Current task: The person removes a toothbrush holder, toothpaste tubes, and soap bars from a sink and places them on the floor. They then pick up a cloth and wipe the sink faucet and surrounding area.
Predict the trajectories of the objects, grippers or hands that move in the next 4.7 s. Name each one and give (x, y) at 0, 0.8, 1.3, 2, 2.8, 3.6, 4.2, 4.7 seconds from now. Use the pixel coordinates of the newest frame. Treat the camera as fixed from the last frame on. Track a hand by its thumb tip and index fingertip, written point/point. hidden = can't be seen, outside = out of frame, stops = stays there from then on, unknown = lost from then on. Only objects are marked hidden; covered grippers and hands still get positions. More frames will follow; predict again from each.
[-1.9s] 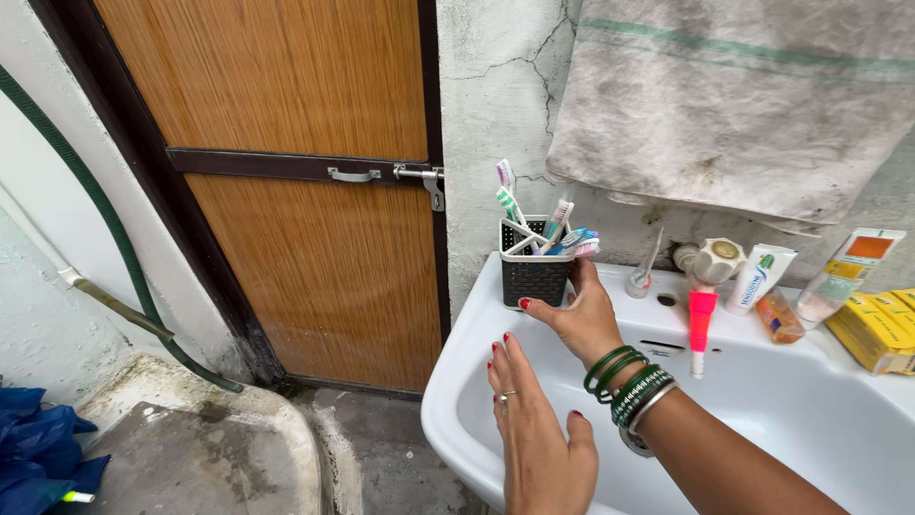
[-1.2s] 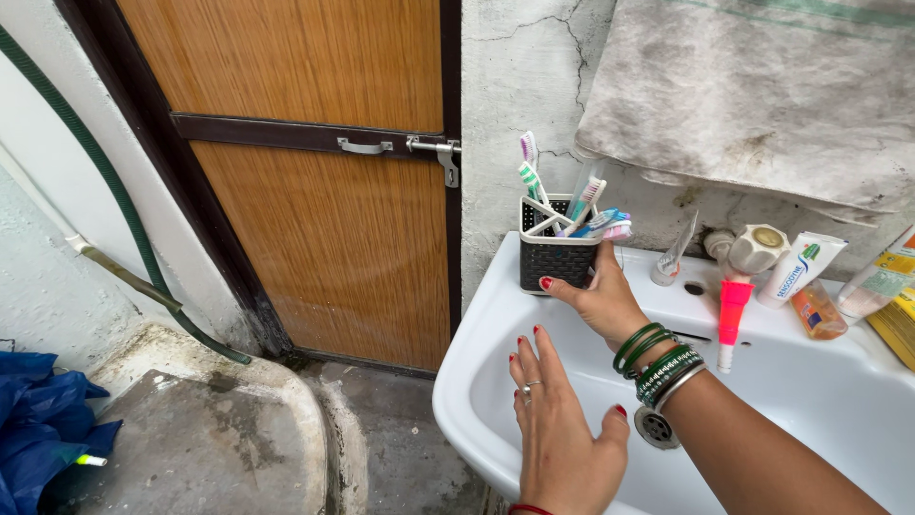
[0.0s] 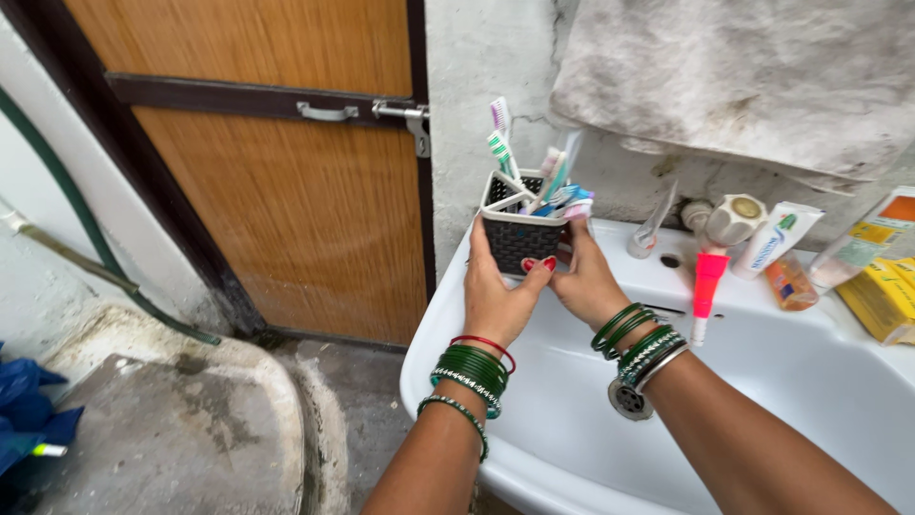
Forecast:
black toothbrush holder with toothbrushes: (523, 229) (335, 268) (184, 430) outside hidden hidden hidden hidden
left hand: (546, 267)/(482, 209) (397, 289)/(304, 227) (301, 414)/(185, 332) outside unknown
right hand: (528, 266)/(554, 201) (389, 284)/(404, 196) (305, 381)/(321, 268) outside unknown

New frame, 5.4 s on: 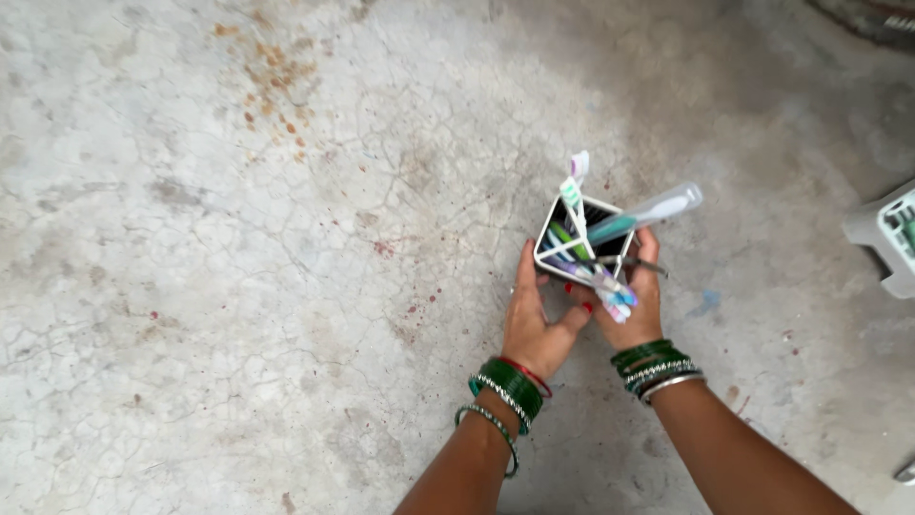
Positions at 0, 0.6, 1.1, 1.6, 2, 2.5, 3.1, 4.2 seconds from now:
black toothbrush holder with toothbrushes: (583, 240) (581, 242) (513, 170) (513, 170) (513, 170) (513, 170) (513, 170) hidden
left hand: (583, 309)/(527, 238) (589, 315)/(520, 245) (728, 382)/(615, 266) unknown
right hand: (571, 288)/(628, 219) (571, 306)/(620, 243) (674, 355)/(660, 300) unknown

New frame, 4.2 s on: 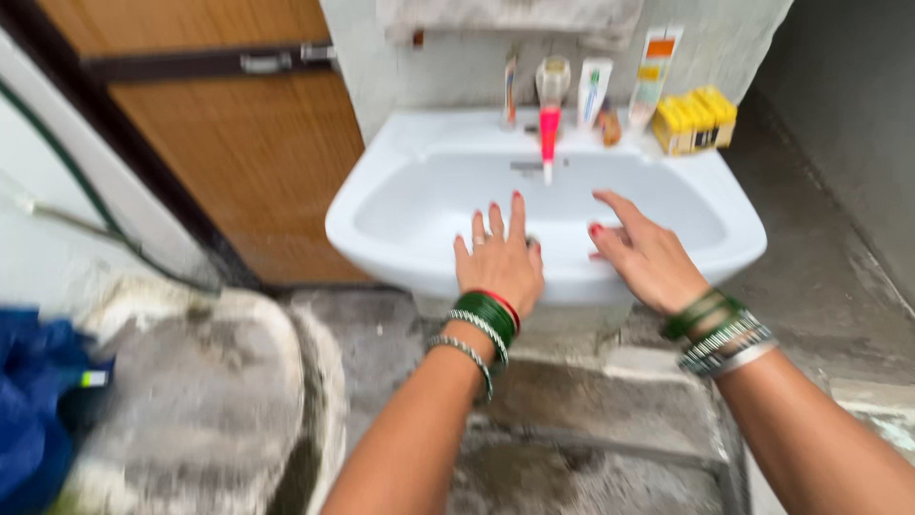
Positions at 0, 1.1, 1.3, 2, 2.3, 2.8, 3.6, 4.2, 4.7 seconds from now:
small white, blue and orange tube: (510, 90) (510, 90) (510, 90) (614, 96) (603, 118) (501, 136) (330, 274) outside hidden
left hand: (536, 250)/(513, 193) (631, 327)/(597, 238) (623, 205)/(595, 144) (613, 124)/(608, 121) (601, 143)/(599, 139) (518, 156)/(517, 153) (348, 287)/(334, 278) outside unknown
right hand: (598, 233)/(600, 195) (649, 213)/(659, 144) (650, 199)/(665, 136) (653, 198)/(663, 129) (637, 186)/(644, 132) (562, 157)/(550, 127) (373, 284)/(353, 262) outside outside

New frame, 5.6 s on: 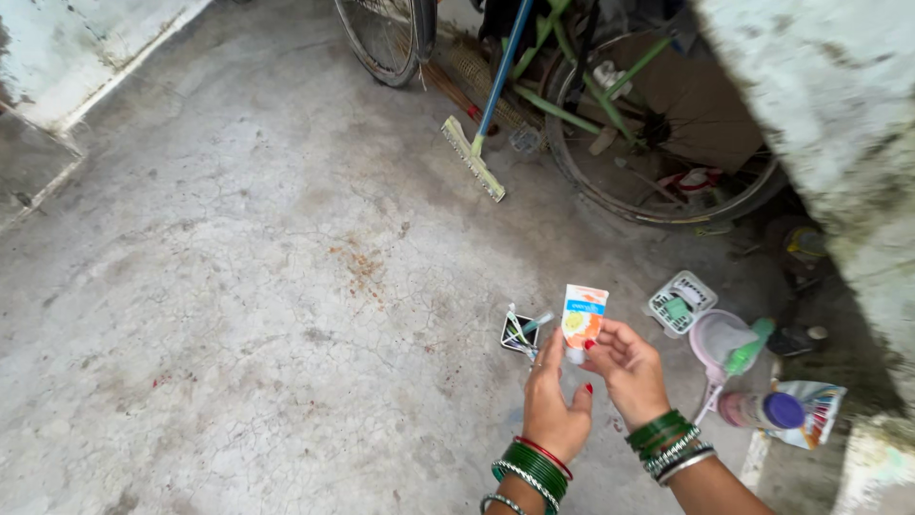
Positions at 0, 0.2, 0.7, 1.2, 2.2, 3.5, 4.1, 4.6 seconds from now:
small white, blue and orange tube: (582, 320) (590, 308) (598, 326) (576, 338) (627, 299) hidden hidden hidden
left hand: (584, 386)/(555, 326) (587, 368)/(566, 316) (598, 371)/(586, 339) (581, 371)/(573, 346) (686, 347)/(666, 306) unknown
right hand: (589, 345)/(589, 321) (597, 338)/(599, 319) (601, 351)/(607, 342) (580, 361)/(584, 350) (694, 343)/(712, 319) unknown

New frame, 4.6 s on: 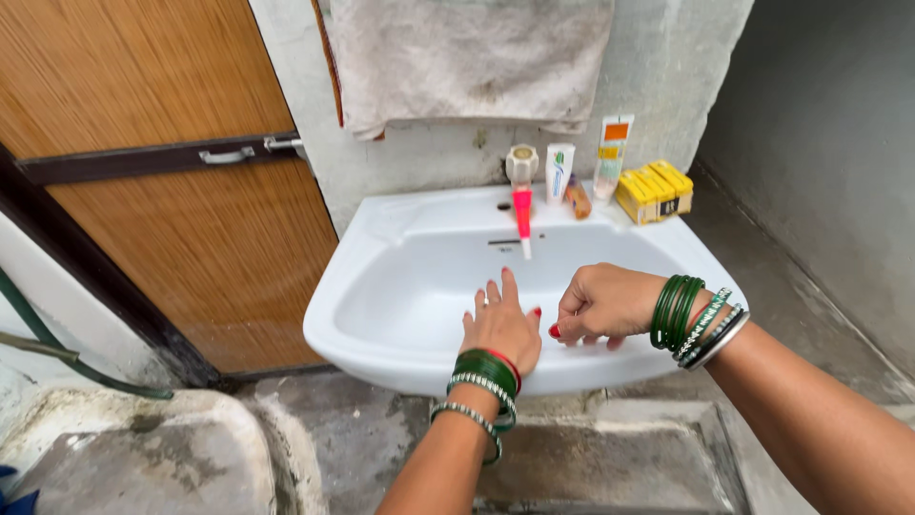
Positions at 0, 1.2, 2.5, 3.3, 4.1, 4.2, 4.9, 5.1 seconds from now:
small orange bottle with purple cap: (576, 199) (576, 199) (666, 218) (607, 219) (560, 220) (570, 220) (555, 217) (537, 213)
left hand: (535, 316)/(500, 271) (590, 238)/(575, 195) (637, 229)/(631, 230) (599, 228)/(587, 207) (567, 231)/(545, 212) (576, 232)/(550, 212) (567, 216)/(546, 213) (553, 212)/(530, 212)
right hand: (560, 336)/(572, 342) (634, 226)/(637, 189) (660, 227)/(669, 208) (648, 224)/(640, 214) (571, 265)/(574, 225) (573, 267)/(578, 215) (596, 248)/(587, 225) (586, 250)/(574, 227)

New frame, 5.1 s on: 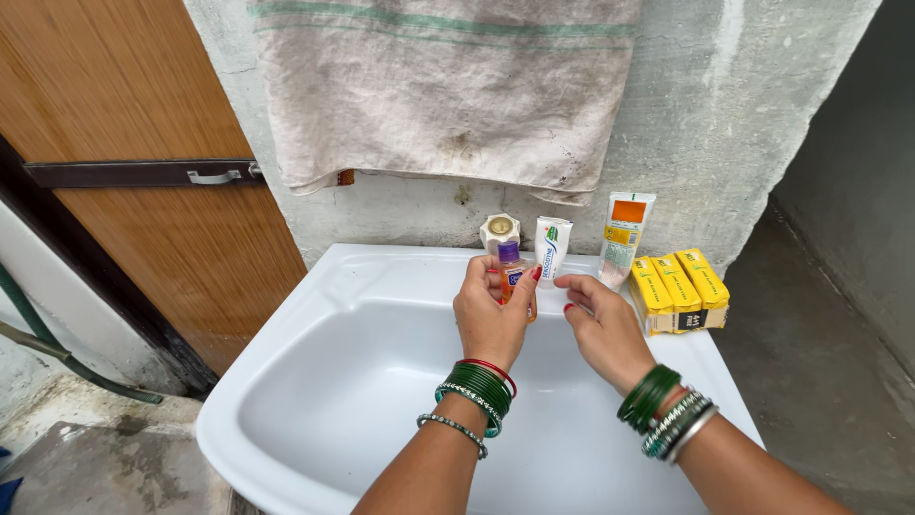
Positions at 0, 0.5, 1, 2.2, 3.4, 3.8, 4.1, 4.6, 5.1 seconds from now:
small orange bottle with purple cap: (513, 276) (506, 287) (484, 259) outside hidden hidden hidden hidden hidden
white toothpaste tube: (550, 248) (543, 256) (520, 274) outside hidden hidden hidden hidden hidden
left hand: (536, 271)/(512, 268) (526, 280)/(503, 278) (502, 251)/(483, 249) outside unknown
right hand: (571, 310)/(561, 284) (545, 300)/(533, 264) (520, 304)/(516, 283) outside/(178, 491) unknown

